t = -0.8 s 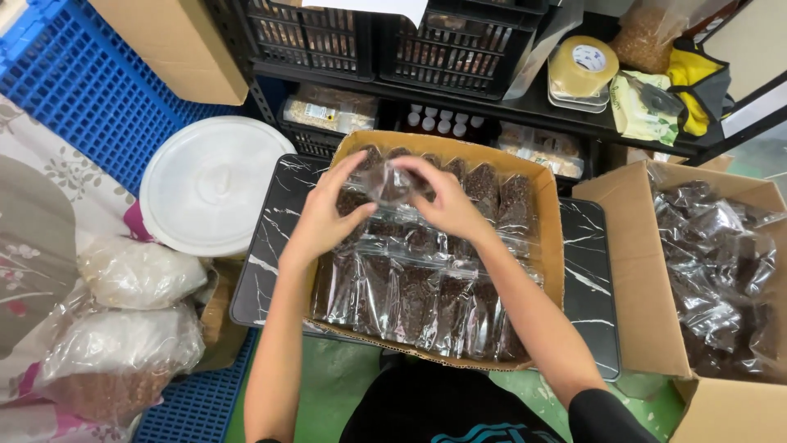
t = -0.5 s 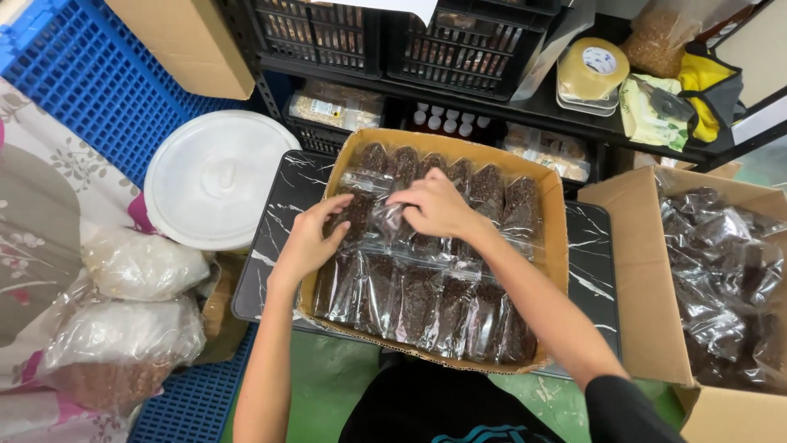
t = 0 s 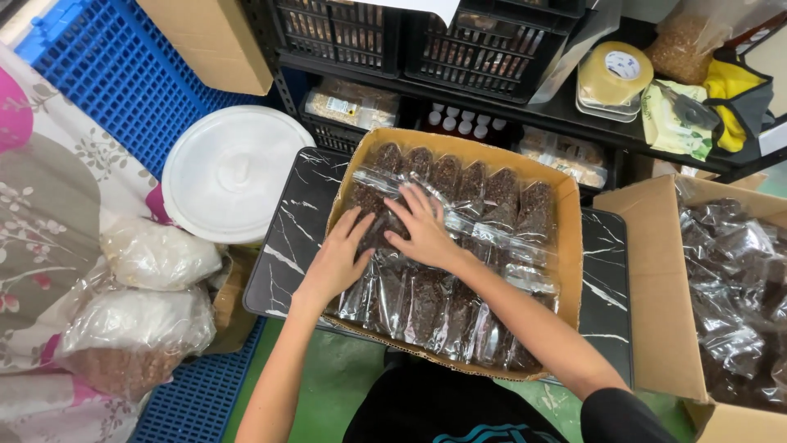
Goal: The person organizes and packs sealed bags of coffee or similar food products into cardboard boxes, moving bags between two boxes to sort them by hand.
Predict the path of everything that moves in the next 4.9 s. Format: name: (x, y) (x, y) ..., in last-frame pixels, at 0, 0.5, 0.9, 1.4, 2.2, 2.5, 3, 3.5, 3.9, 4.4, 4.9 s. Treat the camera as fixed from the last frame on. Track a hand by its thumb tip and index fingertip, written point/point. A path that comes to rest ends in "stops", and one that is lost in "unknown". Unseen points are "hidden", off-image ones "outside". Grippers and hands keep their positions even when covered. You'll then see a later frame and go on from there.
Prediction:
clear bag of dark coffee: hidden hidden hidden hidden outside (769, 204) (439, 227) stops
clear bag of dark coffee: hidden hidden hidden hidden (779, 241) (669, 160) (329, 194) (468, 198) (479, 235) (475, 232) (470, 228)
clear bag of dark coffee: hidden hidden hidden hidden hidden (630, 129) (273, 214) (405, 183) (394, 197) (524, 220) (511, 236)
left hand: (370, 252)/(373, 216) (396, 269)/(388, 221) (605, 252)/(632, 205) (744, 255)/(691, 255) (777, 233)/(720, 224) (655, 162)/(629, 141) (333, 226)/(302, 218) (466, 247)/(434, 195) (429, 231)/(369, 169) (531, 255)/(514, 187) (498, 261)/(495, 219)
right hand: (387, 232)/(382, 201) (387, 239)/(383, 193) (615, 217)/(620, 191) (765, 300)/outside outside (769, 207)/(769, 199) (434, 234)/(463, 209) (501, 195)/(487, 184) (491, 222)/(518, 201) (537, 206)/(544, 185) (509, 231)/(513, 212)

